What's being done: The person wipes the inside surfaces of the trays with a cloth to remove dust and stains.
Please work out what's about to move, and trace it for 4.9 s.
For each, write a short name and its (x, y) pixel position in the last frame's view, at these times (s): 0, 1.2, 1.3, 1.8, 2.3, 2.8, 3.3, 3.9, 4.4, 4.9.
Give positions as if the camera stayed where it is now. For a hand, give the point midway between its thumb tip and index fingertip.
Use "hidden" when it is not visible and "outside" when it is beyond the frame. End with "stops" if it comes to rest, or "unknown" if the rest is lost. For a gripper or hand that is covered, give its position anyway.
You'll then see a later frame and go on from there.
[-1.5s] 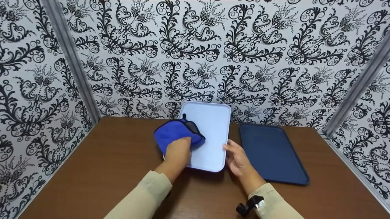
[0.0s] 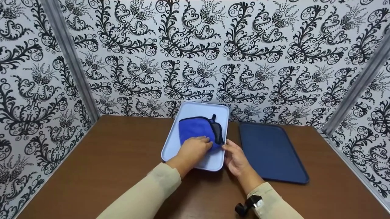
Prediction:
blue cloth with black trim: (199, 133) (182, 125) (180, 125) (175, 125) (177, 126) (187, 127) (197, 127) (201, 126) (191, 122) (182, 118)
left hand: (210, 147) (189, 140) (187, 139) (181, 137) (187, 134) (198, 134) (209, 136) (211, 140) (201, 135) (191, 131)

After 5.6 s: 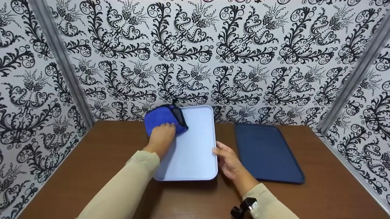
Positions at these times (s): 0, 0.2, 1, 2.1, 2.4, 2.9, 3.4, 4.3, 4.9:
blue cloth with black trim: (165, 121) (165, 121) (175, 123) (195, 122) (189, 122) (181, 121) (174, 121) (176, 125) (187, 128)
left hand: (172, 130) (172, 131) (186, 135) (203, 136) (197, 134) (189, 133) (181, 133) (185, 136) (196, 140)

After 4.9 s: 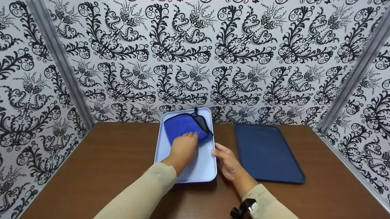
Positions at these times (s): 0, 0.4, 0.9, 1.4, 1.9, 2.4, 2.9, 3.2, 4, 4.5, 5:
light blue tray: (186, 145) (186, 144) (187, 144) (187, 144) (187, 144) (188, 144) (188, 142) (189, 142) (190, 142) (191, 141) (193, 140)
blue cloth with black trim: (186, 129) (193, 130) (190, 129) (179, 128) (173, 128) (172, 131) (181, 134) (186, 137) (186, 138) (178, 137) (176, 139)
left hand: (195, 140) (201, 143) (196, 143) (186, 140) (179, 139) (181, 141) (192, 146) (197, 149) (192, 153) (183, 151) (184, 151)

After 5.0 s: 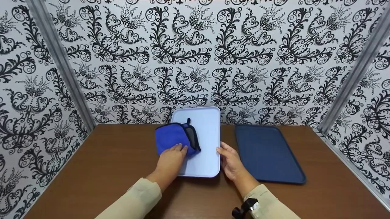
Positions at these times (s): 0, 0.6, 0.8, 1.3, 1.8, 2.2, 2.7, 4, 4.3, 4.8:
blue cloth with black trim: (177, 141) (185, 144) (190, 146) (196, 149) (188, 149) (179, 146) (170, 148) (174, 154) (171, 154) (170, 153)
left hand: (184, 152) (194, 157) (198, 160) (203, 166) (193, 165) (185, 162) (177, 162) (181, 169) (177, 169) (171, 166)

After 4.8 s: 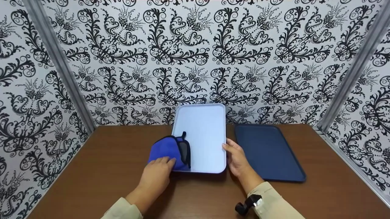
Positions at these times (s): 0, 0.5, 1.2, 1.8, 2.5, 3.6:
light blue tray: (199, 137) (203, 144) (204, 148) stops
blue cloth with black trim: (169, 153) (170, 152) (165, 153) (161, 151) (157, 145) hidden
left hand: (171, 166) (162, 150) (159, 148) (154, 145) (153, 143) unknown
right hand: (223, 143) (226, 145) (226, 147) (230, 154) (230, 154) unknown

